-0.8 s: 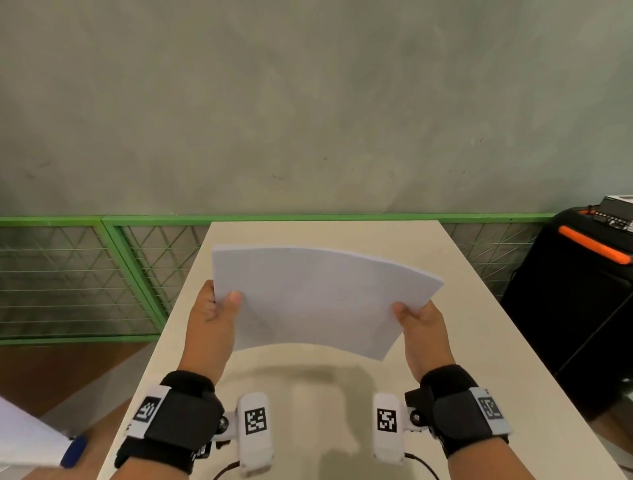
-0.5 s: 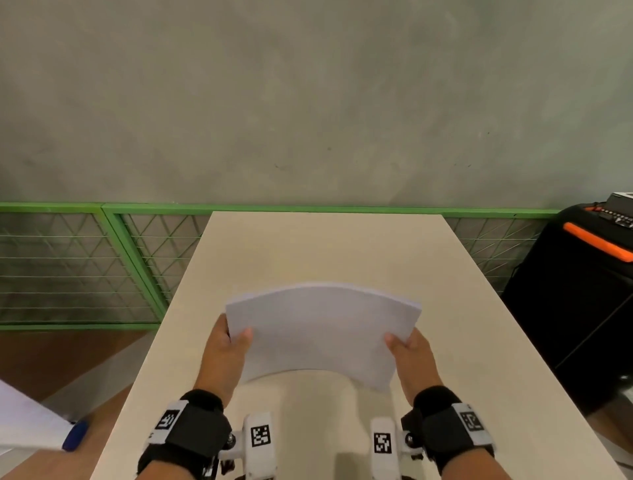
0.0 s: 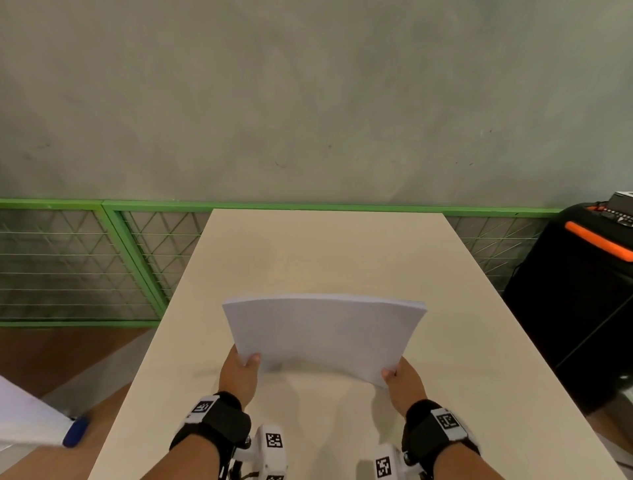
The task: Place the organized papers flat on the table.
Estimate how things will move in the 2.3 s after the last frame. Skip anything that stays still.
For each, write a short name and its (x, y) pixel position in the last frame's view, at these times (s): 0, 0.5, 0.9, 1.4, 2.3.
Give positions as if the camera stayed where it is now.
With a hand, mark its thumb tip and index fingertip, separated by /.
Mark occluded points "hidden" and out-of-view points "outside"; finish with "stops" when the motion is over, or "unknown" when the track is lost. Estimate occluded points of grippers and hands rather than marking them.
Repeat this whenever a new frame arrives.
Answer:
left hand: (255, 356)/(250, 340) (273, 337)/(269, 333) (276, 337)/(264, 326) (270, 348)/(262, 345) (269, 347)/(260, 338)
right hand: (389, 372)/(384, 359) (400, 350)/(394, 351) (388, 338)/(391, 359) (398, 351)/(406, 346) (399, 350)/(405, 342)

